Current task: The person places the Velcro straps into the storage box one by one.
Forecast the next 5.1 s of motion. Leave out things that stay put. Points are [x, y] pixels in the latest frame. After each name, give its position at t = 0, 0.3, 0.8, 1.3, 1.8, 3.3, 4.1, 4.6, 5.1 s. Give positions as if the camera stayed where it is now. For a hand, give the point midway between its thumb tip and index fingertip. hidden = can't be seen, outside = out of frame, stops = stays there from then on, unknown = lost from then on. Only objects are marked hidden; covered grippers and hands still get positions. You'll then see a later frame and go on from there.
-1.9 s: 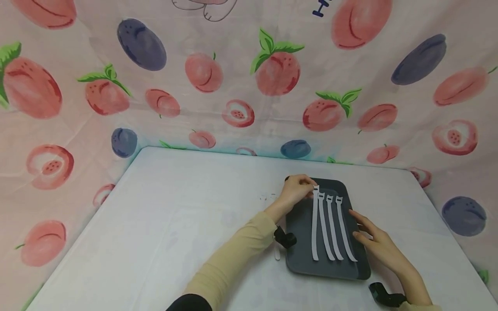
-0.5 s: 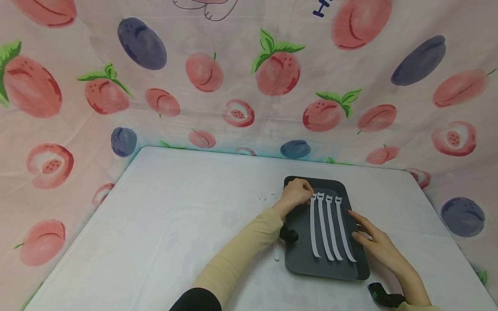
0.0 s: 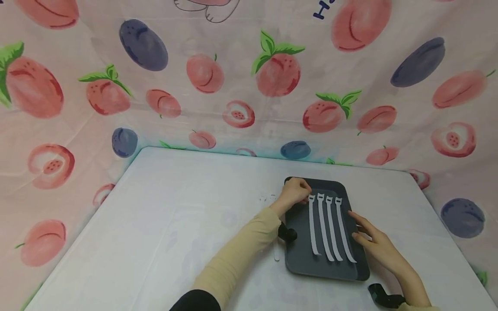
left hand: [311, 192] [310, 189] [312, 188] [308, 192] [297, 195] [256, 188] [261, 192] stops

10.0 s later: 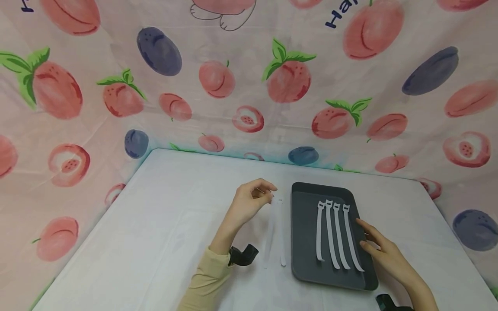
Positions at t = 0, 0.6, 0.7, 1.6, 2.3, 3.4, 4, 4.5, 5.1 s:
white Velcro strap: [269, 231] [266, 230] [268, 228] [290, 228] [303, 227] [312, 231] stops
left hand: [276, 192] [270, 186] [271, 187] [291, 184] [306, 187] [315, 197] [312, 198] [311, 196] [308, 189]

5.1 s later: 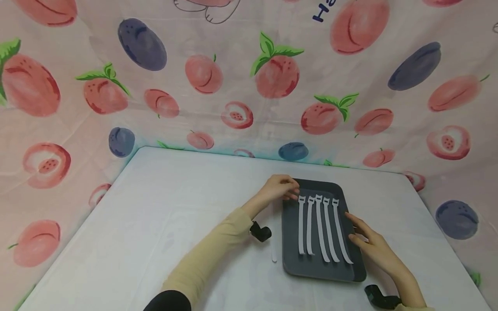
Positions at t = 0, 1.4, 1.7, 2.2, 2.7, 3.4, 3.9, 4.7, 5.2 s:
white Velcro strap: [273, 228] [273, 228] [273, 228] [273, 228] [273, 228] [272, 229] [272, 228] [273, 226] [267, 216]
left hand: [298, 185] [266, 182] [265, 186] [271, 190] [273, 193] [270, 193] [270, 191] [270, 188] [267, 179]

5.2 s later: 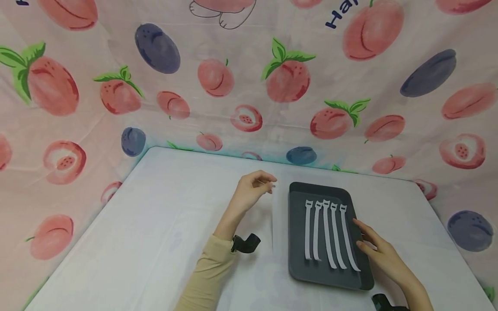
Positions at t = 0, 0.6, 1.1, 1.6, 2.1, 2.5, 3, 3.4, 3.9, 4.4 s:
white Velcro strap: [275, 219] [275, 218] [286, 223] [299, 233] [303, 232] [300, 227] [295, 229] stops
left hand: [275, 182] [278, 179] [288, 182] [303, 189] [305, 187] [302, 187] [302, 191] stops

